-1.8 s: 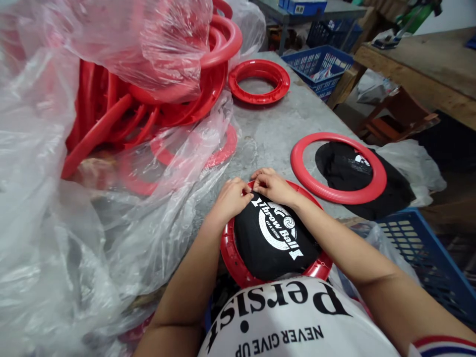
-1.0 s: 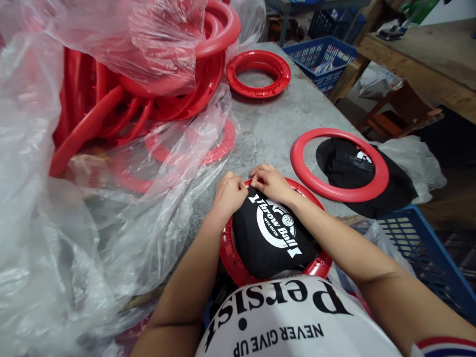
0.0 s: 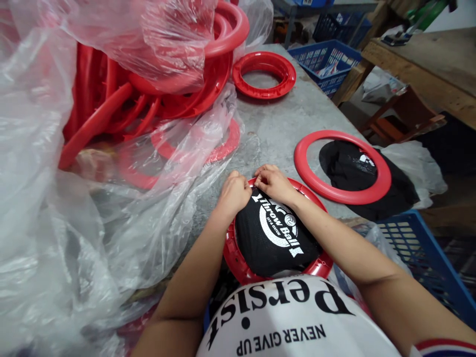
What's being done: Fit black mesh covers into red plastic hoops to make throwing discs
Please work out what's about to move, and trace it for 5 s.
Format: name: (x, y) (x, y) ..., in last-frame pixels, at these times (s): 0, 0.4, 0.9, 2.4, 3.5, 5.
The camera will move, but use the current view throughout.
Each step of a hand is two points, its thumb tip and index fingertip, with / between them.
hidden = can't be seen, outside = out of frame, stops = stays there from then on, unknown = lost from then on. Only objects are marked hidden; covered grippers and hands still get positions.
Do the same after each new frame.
left hand: (245, 186)/(248, 191) (245, 186)/(248, 191) (244, 174)/(248, 175) (262, 183)/(263, 185) (258, 180)/(259, 183) (257, 197)/(254, 194)
right hand: (257, 183)/(258, 187) (258, 183)/(258, 187) (265, 182)/(263, 178) (269, 181)/(272, 185) (269, 178)/(270, 182) (283, 180)/(283, 174)

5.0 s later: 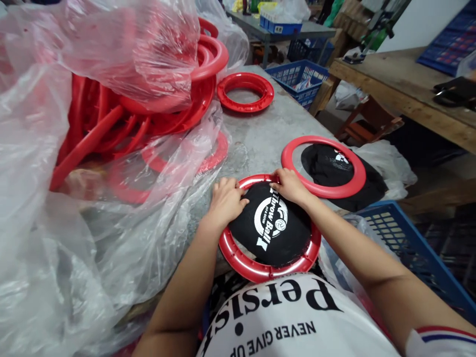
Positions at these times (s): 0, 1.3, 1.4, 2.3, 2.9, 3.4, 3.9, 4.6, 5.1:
left hand: (248, 201)/(246, 199) (253, 189)/(252, 191) (253, 189)/(252, 191) (251, 188)/(250, 189) (254, 194)/(251, 194) (247, 189)/(249, 191) stops
right hand: (271, 184)/(271, 178) (264, 185)/(265, 187) (264, 185)/(266, 187) (265, 184)/(267, 186) (265, 184)/(263, 182) (256, 185)/(257, 188) stops

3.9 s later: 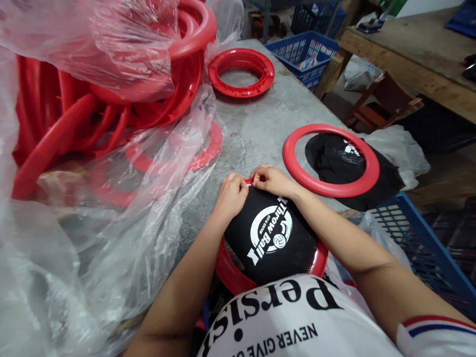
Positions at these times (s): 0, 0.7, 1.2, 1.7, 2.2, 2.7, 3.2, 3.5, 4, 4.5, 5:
left hand: (244, 186)/(246, 190) (242, 188)/(244, 191) (242, 188)/(243, 190) (230, 191)/(240, 189) (236, 195)/(243, 197) (238, 195)/(240, 199) (236, 192)/(238, 196) stops
right hand: (255, 183)/(256, 186) (254, 185)/(257, 186) (256, 185)/(258, 187) (257, 180)/(254, 180) (249, 193)/(248, 192) (245, 192)/(246, 193) (246, 189)/(246, 191) stops

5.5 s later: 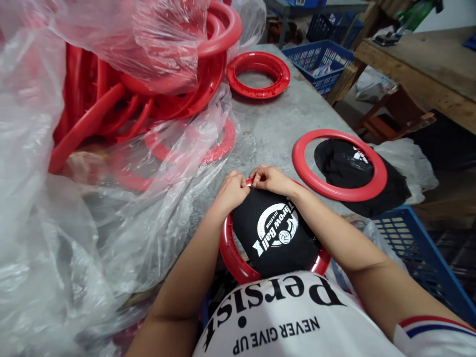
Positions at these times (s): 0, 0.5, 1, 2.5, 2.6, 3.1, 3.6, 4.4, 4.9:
left hand: (243, 186)/(244, 189) (240, 184)/(243, 182) (243, 183)/(249, 181) (260, 183)/(260, 187) (260, 183)/(260, 187) (257, 182)/(259, 186) (249, 184)/(257, 184) (252, 187)/(254, 189) (250, 184)/(252, 187)
right hand: (254, 185)/(256, 186) (259, 188)/(251, 181) (276, 182)/(274, 171) (270, 183)/(272, 184) (270, 183)/(272, 184) (270, 182)/(273, 184) (269, 178)/(265, 177) (261, 185)/(261, 186) (261, 183)/(263, 185)

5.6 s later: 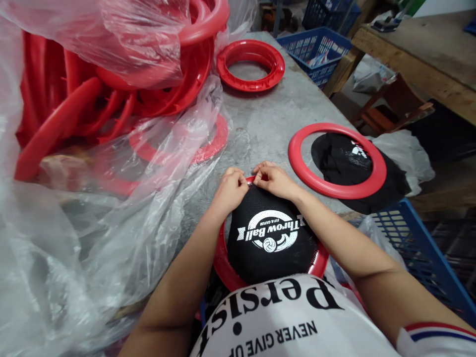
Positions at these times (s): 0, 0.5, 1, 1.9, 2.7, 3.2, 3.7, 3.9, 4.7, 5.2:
left hand: (243, 183)/(245, 187) (242, 184)/(244, 187) (243, 183)/(244, 187) (242, 182)/(242, 185) (254, 195)/(255, 196) (251, 190)/(253, 185) (247, 186)/(249, 184) (247, 186)/(249, 187) (246, 184)/(253, 185) (246, 185)/(252, 172)
right hand: (255, 181)/(257, 184) (255, 183)/(258, 185) (255, 182)/(258, 184) (259, 179)/(259, 176) (270, 180)/(269, 174) (258, 179)/(256, 181) (258, 182)/(259, 185) (257, 180)/(259, 183) (257, 177)/(258, 181) (256, 180)/(250, 178)

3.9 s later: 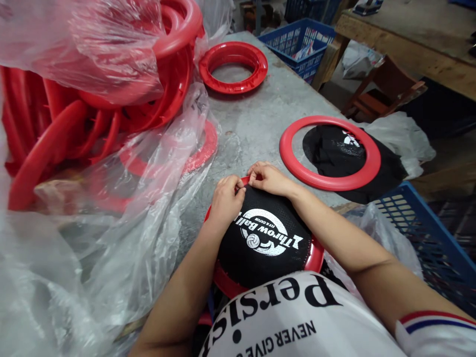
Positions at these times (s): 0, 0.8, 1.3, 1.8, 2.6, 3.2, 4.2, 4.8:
left hand: (241, 189)/(242, 190) (240, 188)/(247, 187) (240, 188)/(244, 174) (244, 197)/(244, 175) (230, 191)/(233, 177) (228, 191)/(232, 176) (228, 195)/(232, 196) (246, 202)/(249, 194)
right hand: (251, 182)/(253, 185) (251, 179)/(252, 183) (249, 183)/(243, 181) (248, 188)/(244, 189) (241, 185)/(241, 188) (241, 183)/(241, 186) (249, 180)/(249, 176) (268, 187)/(264, 176)

